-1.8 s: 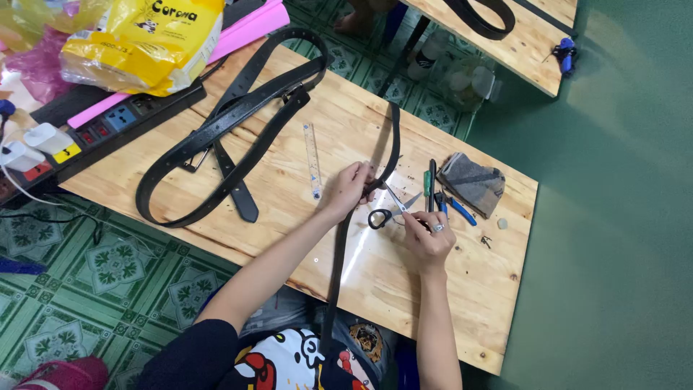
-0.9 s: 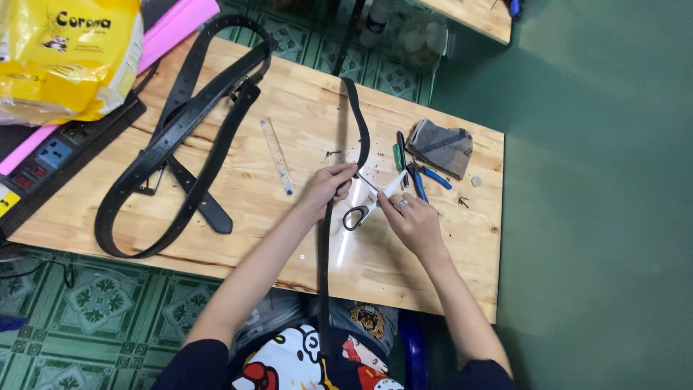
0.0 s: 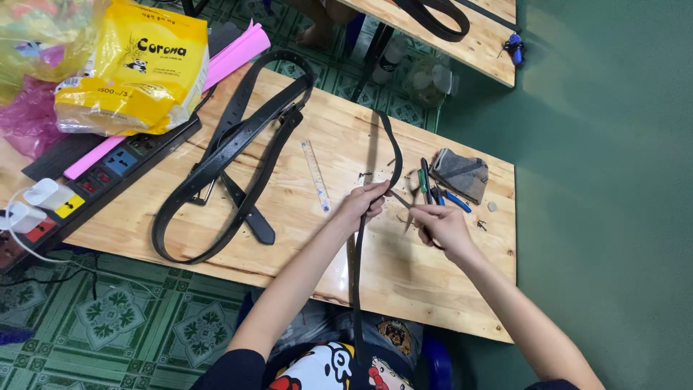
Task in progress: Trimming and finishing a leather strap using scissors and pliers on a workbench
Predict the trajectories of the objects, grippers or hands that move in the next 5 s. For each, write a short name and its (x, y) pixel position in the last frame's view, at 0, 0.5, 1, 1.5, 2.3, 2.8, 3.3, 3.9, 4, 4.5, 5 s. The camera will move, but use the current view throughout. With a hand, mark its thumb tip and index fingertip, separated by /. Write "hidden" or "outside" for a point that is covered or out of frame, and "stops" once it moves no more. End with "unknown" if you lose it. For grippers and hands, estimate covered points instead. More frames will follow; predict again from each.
right hand: (413, 211)/(412, 210) (418, 217)/(412, 208) (427, 232)/(428, 208) (436, 206)/(429, 203) (419, 227)/(434, 219) (418, 211)/(418, 221) (428, 214)/(424, 199) (423, 212)/(432, 225) (422, 213)/(431, 218) (425, 211)/(425, 208) (417, 215)/(412, 228)

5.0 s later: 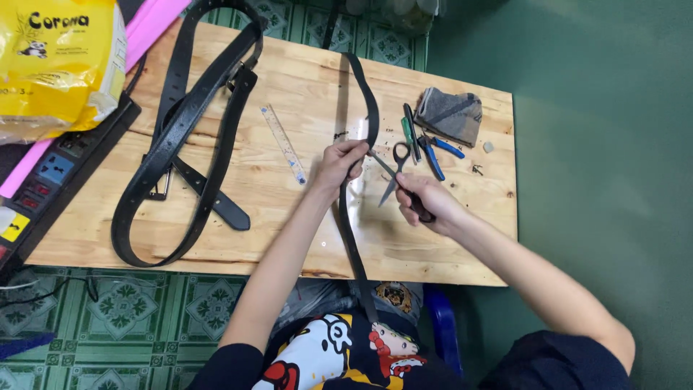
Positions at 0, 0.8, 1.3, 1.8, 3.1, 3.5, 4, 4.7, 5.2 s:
black-handled scissors: (396, 178) (418, 164) (401, 160) (402, 152) stops
blue-handled pliers: (436, 149) (436, 149) (436, 149) (436, 149) (436, 144) (429, 148) (443, 150) (432, 151) (390, 160)
left hand: (367, 145)/(371, 143) (346, 126)/(352, 136) (357, 132)/(359, 139) (375, 153)/(375, 146) (366, 146)/(364, 141) (354, 137)/(361, 139) (355, 137)/(364, 138) (373, 142)/(375, 135) (371, 148)/(368, 137)
right hand: (397, 173)/(394, 188) (420, 169)/(416, 174) (405, 161)/(405, 161) (387, 161)/(388, 144) (425, 140)/(435, 148) (432, 160)/(442, 150) (444, 157)/(450, 150) (425, 144)/(437, 138) (387, 161)/(401, 149)

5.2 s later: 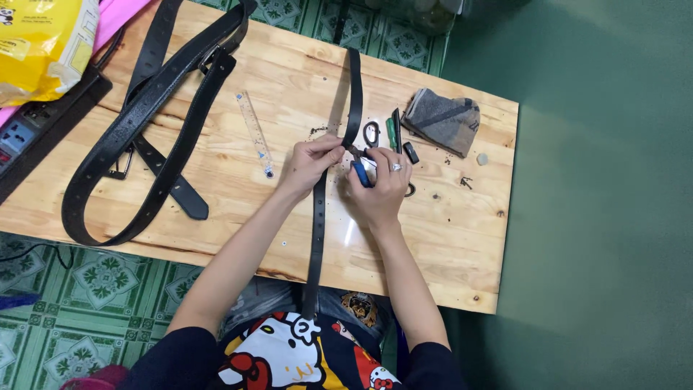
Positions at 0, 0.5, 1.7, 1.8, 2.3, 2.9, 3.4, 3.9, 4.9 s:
black leather strap without buckle: (326, 170) (324, 172) (323, 173) (323, 173) (320, 172) (318, 174) (311, 176) (310, 179) (317, 176)

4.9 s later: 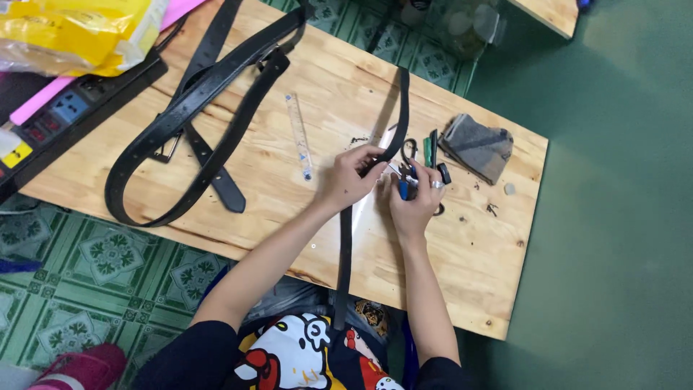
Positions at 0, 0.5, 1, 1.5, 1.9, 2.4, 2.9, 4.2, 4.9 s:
left hand: (384, 162)/(386, 150) (388, 166)/(390, 155) (386, 170)/(390, 154) (379, 157)/(376, 144) (383, 164)/(384, 149) (384, 167)/(382, 149) (383, 162)/(378, 144) (387, 178)/(381, 143) (395, 177)/(381, 143)
right hand: (392, 173)/(411, 160) (400, 176)/(413, 160) (393, 179)/(408, 159) (400, 176)/(413, 158) (401, 177)/(416, 158) (395, 180)/(405, 161) (399, 178)/(426, 156) (398, 177)/(407, 181) (402, 181)/(399, 177)

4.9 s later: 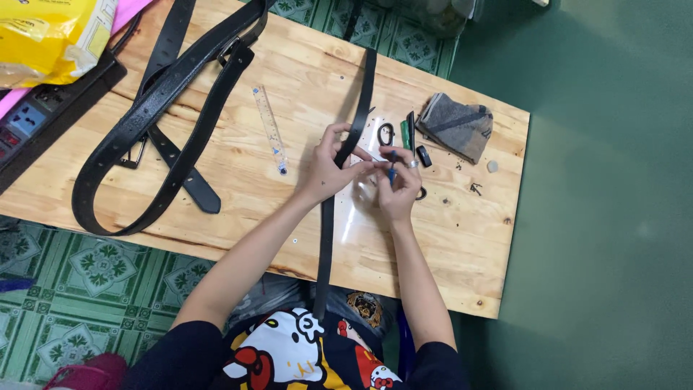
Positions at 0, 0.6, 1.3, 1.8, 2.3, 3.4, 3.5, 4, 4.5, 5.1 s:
left hand: (372, 164)/(354, 130) (357, 147)/(353, 130) (357, 146)/(355, 130) (353, 146)/(352, 129) (354, 145)/(353, 128) (362, 150)/(349, 127) (358, 146)/(349, 132) (357, 148)/(353, 143) (360, 152)/(348, 144) (347, 147)/(336, 150)
right hand: (379, 167)/(374, 163) (381, 164)/(386, 170) (389, 161)/(396, 162) (388, 162)/(394, 164) (386, 159)/(393, 161) (378, 166)/(385, 163) (384, 164)/(391, 162) (385, 163)/(396, 155) (380, 162)/(391, 155) (374, 164)/(383, 157)

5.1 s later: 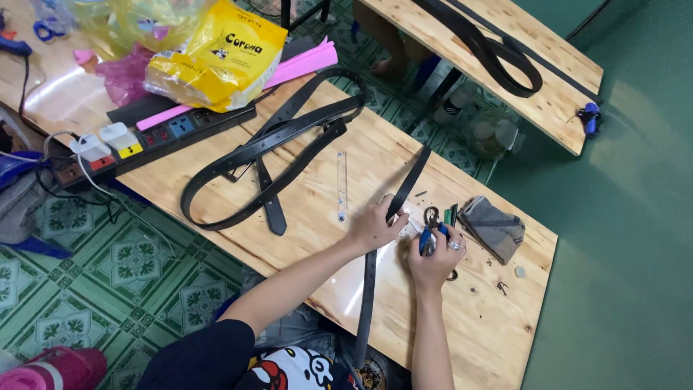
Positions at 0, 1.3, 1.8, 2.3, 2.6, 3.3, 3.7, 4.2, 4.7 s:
left hand: (406, 215)/(396, 215) (409, 224)/(402, 217) (409, 224)/(403, 215) (410, 223)/(404, 217) (410, 225)/(403, 216) (410, 226)/(400, 218) (408, 223)/(397, 219) (405, 217)/(394, 222) (411, 214)/(409, 207)

